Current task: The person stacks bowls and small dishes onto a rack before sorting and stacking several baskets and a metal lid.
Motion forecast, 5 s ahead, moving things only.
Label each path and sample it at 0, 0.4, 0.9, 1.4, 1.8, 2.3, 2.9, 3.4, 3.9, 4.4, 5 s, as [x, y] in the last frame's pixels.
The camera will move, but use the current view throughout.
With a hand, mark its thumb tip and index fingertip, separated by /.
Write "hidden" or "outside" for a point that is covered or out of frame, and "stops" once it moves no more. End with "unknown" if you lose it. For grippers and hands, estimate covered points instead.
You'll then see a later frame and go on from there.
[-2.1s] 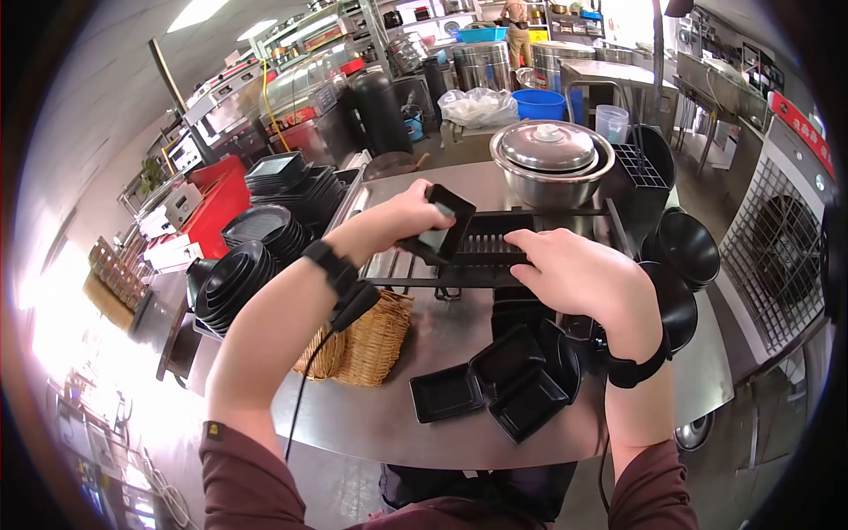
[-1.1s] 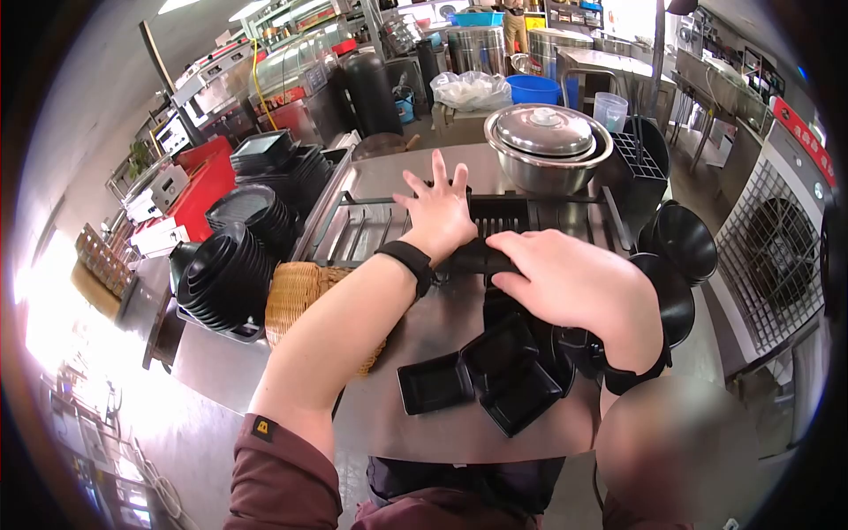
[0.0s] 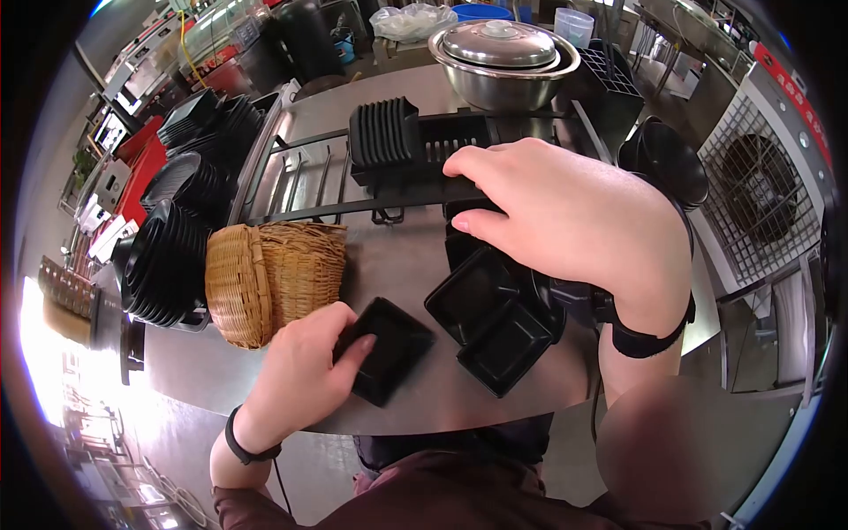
small black rectangular dish: [384, 350] [488, 286] [469, 289] [516, 329] [533, 360] [461, 331] [443, 331] [437, 323] [440, 327] [361, 112] hidden
small black rectangular dish: [470, 294] [470, 294] [471, 299] [518, 338] [535, 366] [465, 319] [452, 318] [446, 312] [445, 315] hidden hidden
small black rectangular dish: [505, 347] [505, 347] [505, 347] [505, 347] [537, 373] [462, 305] [443, 306] [437, 302] [438, 303] hidden hidden
stack of small black rectangular dishes: [465, 242] [465, 242] [465, 242] [465, 242] [465, 242] [465, 242] [432, 248] [436, 272] [440, 279] [391, 119] [452, 84]
left hand: [365, 342]/[352, 326] [483, 344]/[489, 266] [452, 305]/[448, 266] [489, 326]/[485, 290] [524, 363]/[515, 322] [436, 333]/[457, 282] [428, 329]/[440, 258] [426, 315]/[410, 242] [426, 321]/[424, 249] [370, 123]/[379, 121] [480, 160]/[408, 74]
right hand: [480, 208]/[473, 164] [478, 219]/[472, 174] [481, 207]/[476, 161] [489, 205]/[484, 162] [484, 205]/[482, 162] [478, 230]/[475, 182] [462, 237]/[450, 215] [454, 259]/[440, 247] [455, 244]/[467, 240] [411, 135]/[453, 134] [434, 85]/[440, 77]

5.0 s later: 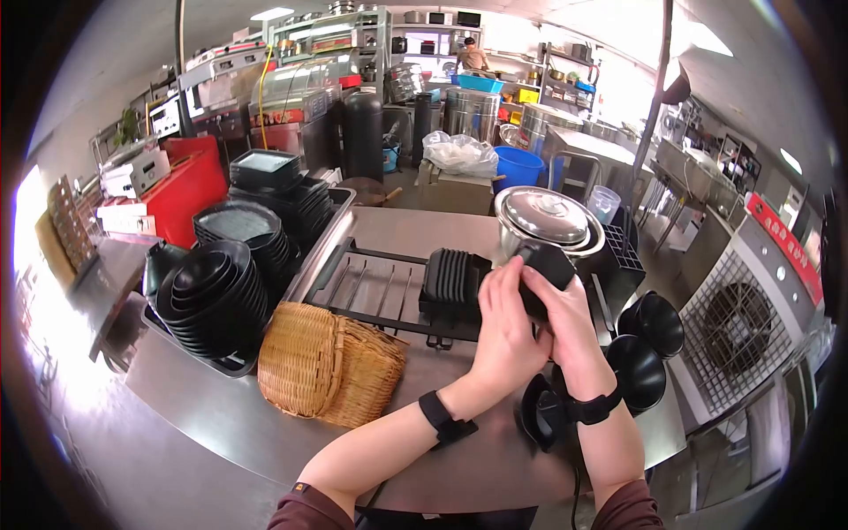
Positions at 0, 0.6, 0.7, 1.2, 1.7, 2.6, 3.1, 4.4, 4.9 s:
stack of small black rectangular dishes: [545, 274] [504, 263] [506, 260] [495, 273] [494, 279] stops
stack of black spoon-shaped dishes: [537, 412] [537, 412] [537, 412] [537, 412] [537, 412] [537, 411] [538, 411] [524, 325] [493, 326]
left hand: [537, 321]/[518, 258] [496, 302]/[472, 266] [478, 296]/[455, 264] [470, 291]/[427, 270] [474, 294]/[430, 268] [516, 336]/[512, 317] [525, 329]/[516, 306] [466, 314]/[461, 318] [464, 313]/[459, 319]
right hand: [529, 268]/[529, 260] [506, 248]/[527, 246] [493, 250]/[527, 241] [490, 272]/[530, 266] [504, 275]/[520, 263] [544, 396]/[556, 389] [545, 391]/[553, 385] [536, 343]/[537, 334] [496, 331]/[491, 313]

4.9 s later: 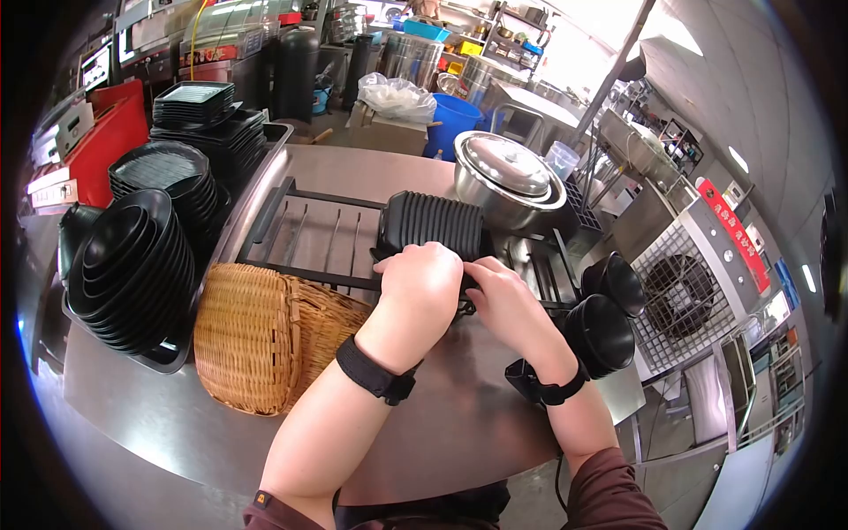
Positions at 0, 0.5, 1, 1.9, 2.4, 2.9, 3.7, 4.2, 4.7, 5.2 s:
stack of black spoon-shaped dishes: [465, 282] [456, 279] [456, 277] [392, 274] stops
stack of black bowls: [599, 335] [599, 335] [599, 335] [571, 342] [540, 205] [546, 247] [567, 248] [573, 244] [549, 250] [544, 249]
left hand: [442, 268]/[435, 275] [458, 272]/[456, 270] [453, 274]/[446, 274] [568, 324]/[543, 278] [503, 209]/[498, 153] [525, 254]/[581, 232] [557, 311]/[549, 216] [565, 285]/[553, 212] [556, 292]/[521, 222] [554, 292]/[515, 223]
right hand: [473, 288]/[465, 268] [502, 327]/[500, 316] [636, 340]/[637, 333] [586, 341]/[593, 305] [585, 208]/[567, 185] [574, 211]/[542, 210] [595, 200]/[573, 205] [589, 204]/[571, 209] [570, 212]/[560, 228] [565, 216]/[555, 228]

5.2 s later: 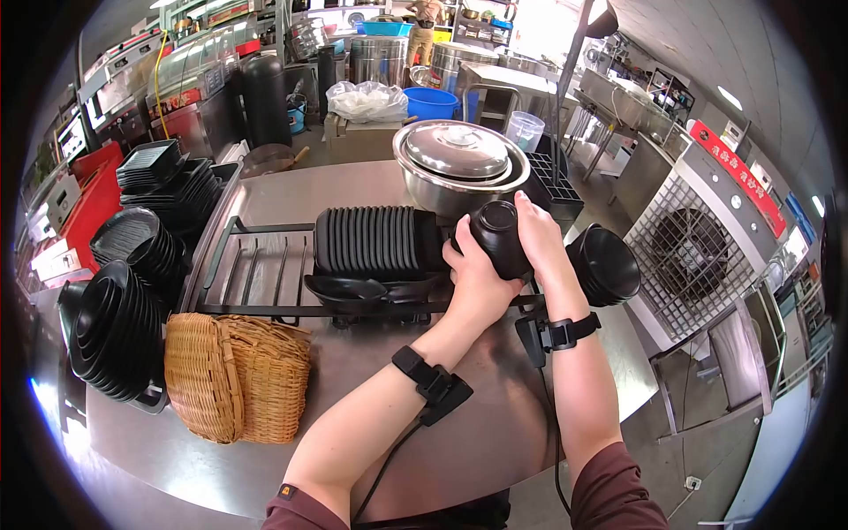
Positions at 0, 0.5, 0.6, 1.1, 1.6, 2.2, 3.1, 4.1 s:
stack of black bowls: [498, 238] [504, 233] [501, 239] [503, 251] [511, 265] [497, 254] [491, 260] [485, 271]
left hand: [518, 286]/[457, 216] [521, 277]/[462, 212] [520, 276]/[461, 217] [511, 260]/[480, 228] [491, 247]/[494, 227] [491, 304]/[497, 275] [517, 338]/[516, 316] [496, 319]/[498, 315]
right hand: [519, 195]/[517, 210] [522, 189]/[510, 214] [523, 193]/[517, 221] [513, 200]/[516, 224] [507, 219]/[501, 207] [513, 200]/[512, 213] [492, 219]/[510, 215] [534, 197]/[546, 176]

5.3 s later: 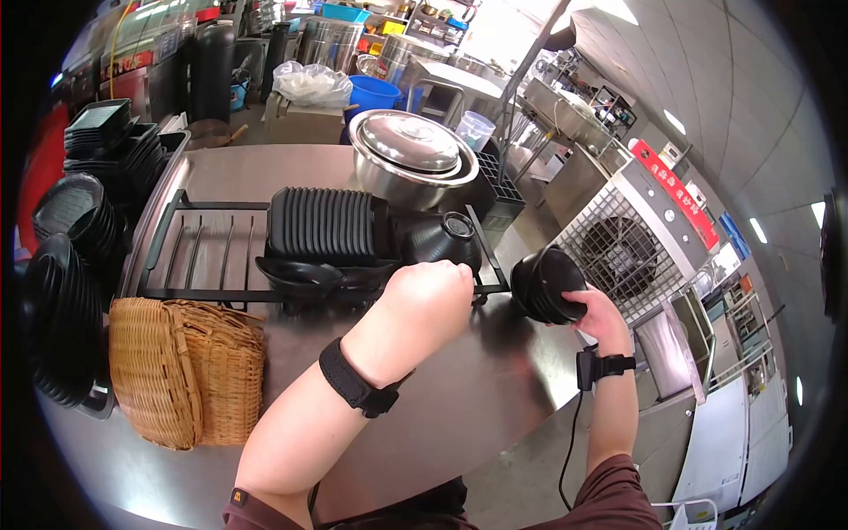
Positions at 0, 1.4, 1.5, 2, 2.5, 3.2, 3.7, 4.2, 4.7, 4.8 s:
stack of black bowls: [550, 285] [525, 214] [498, 194] [488, 194] [496, 222] [473, 237] [478, 234] [480, 252] stops
nested pair of black bowls: hidden [449, 353] [449, 353] [449, 353] [449, 353] [449, 353] [449, 353] [449, 355] [457, 271] [464, 223]
left hand: [452, 291]/[448, 298] [496, 231]/[484, 185] [465, 211]/[467, 174] [427, 209]/[460, 142] [477, 268]/[464, 176] [449, 276]/[446, 199] [457, 271]/[442, 198] [424, 219]/[411, 179] [410, 180]/[407, 186] [422, 166]/[430, 188]
right hand: [566, 293]/[562, 282] [548, 201]/[558, 180] [525, 181]/[541, 157] [531, 183]/[497, 157] [508, 188]/[491, 183] [485, 204]/[476, 210] [498, 199]/[498, 198] [457, 314]/[449, 290] [480, 228]/[475, 213] [510, 187]/[509, 169]

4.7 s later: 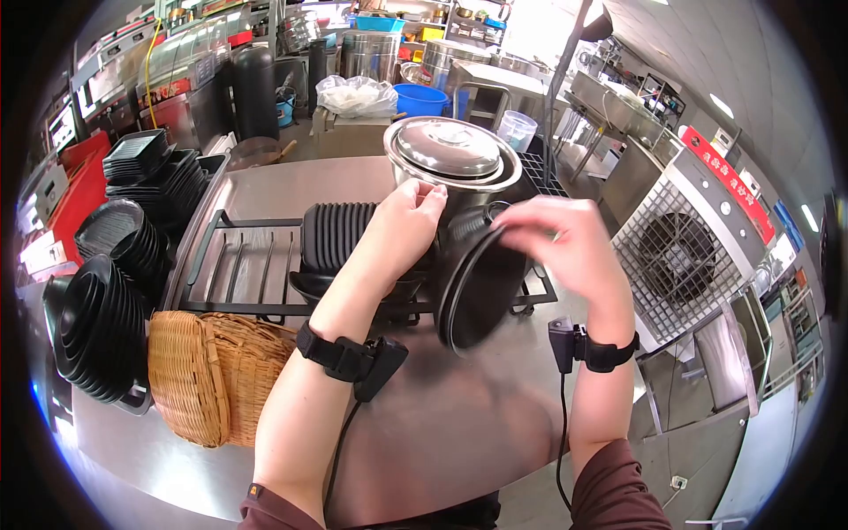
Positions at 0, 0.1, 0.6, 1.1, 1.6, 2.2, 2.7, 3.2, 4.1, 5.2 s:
nested pair of black bowls: [482, 286] [489, 233] [502, 208] [512, 204] [503, 230] [493, 221] stops
stack of woven wicker baskets: [216, 378] [216, 378] [216, 378] [216, 378] [216, 378] [216, 378] [216, 378] [241, 384] [263, 387] [340, 370]
left hand: [436, 189]/[438, 195] [442, 174]/[458, 196] [504, 258]/[476, 189] [507, 261]/[460, 166] [497, 273]/[476, 200] [585, 274]/[577, 174] [221, 423]/[193, 389] [209, 423]/[177, 366] [205, 365]/[205, 345] [322, 456]/[363, 444]
right hand: [509, 237]/[503, 222] [539, 190]/[536, 170] [548, 180]/[546, 157] [572, 202]/[565, 175] [528, 192]/[519, 197] [522, 184]/[515, 177] [420, 265]/[401, 266] [334, 389]/[329, 355] [336, 394]/[324, 356] [411, 321]/[368, 313]

